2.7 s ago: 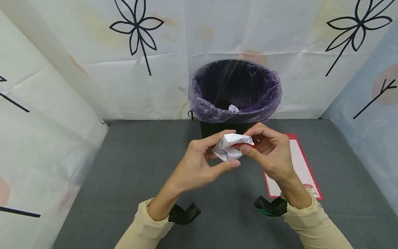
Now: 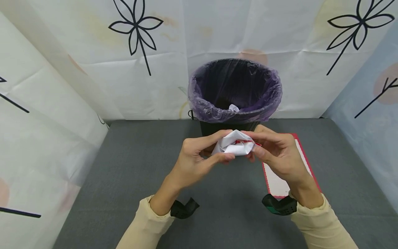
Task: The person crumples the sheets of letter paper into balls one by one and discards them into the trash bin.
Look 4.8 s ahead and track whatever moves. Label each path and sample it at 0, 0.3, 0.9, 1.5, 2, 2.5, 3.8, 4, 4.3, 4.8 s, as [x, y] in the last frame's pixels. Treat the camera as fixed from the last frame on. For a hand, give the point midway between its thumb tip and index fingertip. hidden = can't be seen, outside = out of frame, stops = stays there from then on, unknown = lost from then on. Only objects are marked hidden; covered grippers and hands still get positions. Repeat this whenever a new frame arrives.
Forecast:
crumpled white and red letter paper: [236, 143] [236, 146] [236, 150] [236, 150] [235, 144] [233, 146] [231, 153] [231, 149] [232, 149] [235, 153]
left hand: [232, 148] [233, 150] [236, 155] [236, 155] [233, 151] [230, 147] [225, 159] [226, 157] [230, 152] [236, 156]
right hand: [248, 144] [250, 147] [249, 152] [247, 151] [243, 147] [241, 147] [235, 150] [233, 145] [237, 144] [237, 146]

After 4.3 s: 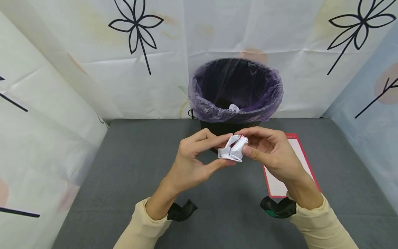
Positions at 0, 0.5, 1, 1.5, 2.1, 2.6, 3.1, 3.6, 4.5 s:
crumpled white and red letter paper: [233, 149] [236, 153] [238, 156] [239, 155] [243, 153] [241, 151] [238, 148] [239, 138] [239, 140]
left hand: [231, 152] [237, 156] [239, 156] [239, 154] [240, 155] [242, 158] [239, 153] [234, 145] [233, 146]
right hand: [238, 143] [238, 145] [243, 145] [246, 146] [249, 145] [244, 148] [240, 145] [241, 138] [239, 142]

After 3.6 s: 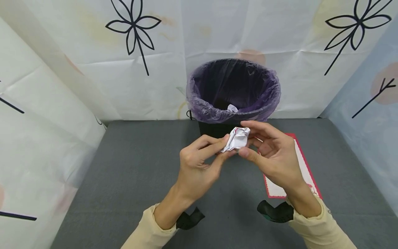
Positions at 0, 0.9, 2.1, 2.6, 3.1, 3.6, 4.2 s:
crumpled white and red letter paper: [237, 139] [237, 140] [239, 140] [235, 150] [234, 152] [234, 148] [237, 100]
left hand: [232, 146] [231, 147] [231, 154] [230, 154] [234, 156] [231, 148] [231, 104]
right hand: [239, 138] [236, 142] [240, 142] [236, 149] [236, 155] [234, 150] [240, 105]

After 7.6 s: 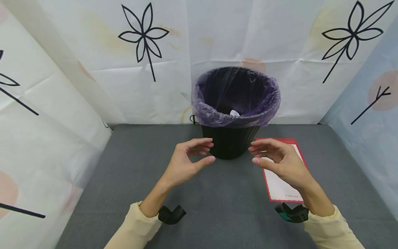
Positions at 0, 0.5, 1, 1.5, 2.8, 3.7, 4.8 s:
red-bordered letter paper sheet: [280, 182] [280, 182] [280, 182] [280, 182] [285, 170] [268, 155] [231, 145]
right hand: [254, 155] [280, 158] [298, 159] [299, 161] [302, 163] [284, 165] [275, 153]

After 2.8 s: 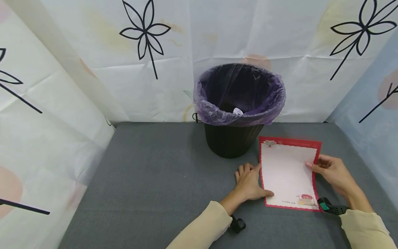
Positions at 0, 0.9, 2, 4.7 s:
red-bordered letter paper sheet: [290, 173] [273, 160] [233, 148] [245, 144]
left hand: [268, 178] [235, 163] [187, 147] [198, 152]
right hand: [307, 163] [288, 165] [280, 153] [267, 154]

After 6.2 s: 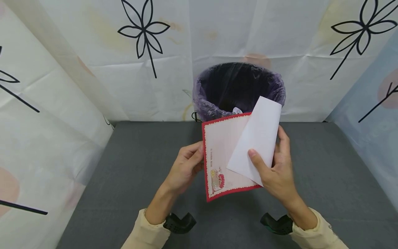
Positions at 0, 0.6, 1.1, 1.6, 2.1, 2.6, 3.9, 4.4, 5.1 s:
red-bordered letter paper sheet: [243, 151] [242, 152] [243, 152] [241, 151] [241, 152] [239, 154] [234, 151] [231, 146] [233, 145]
left hand: [213, 147] [231, 153] [239, 156] [239, 156] [235, 153] [233, 156] [220, 146] [219, 142] [225, 145]
right hand: [260, 139] [258, 139] [259, 137] [252, 141] [251, 143] [253, 145] [255, 148] [254, 149] [242, 141]

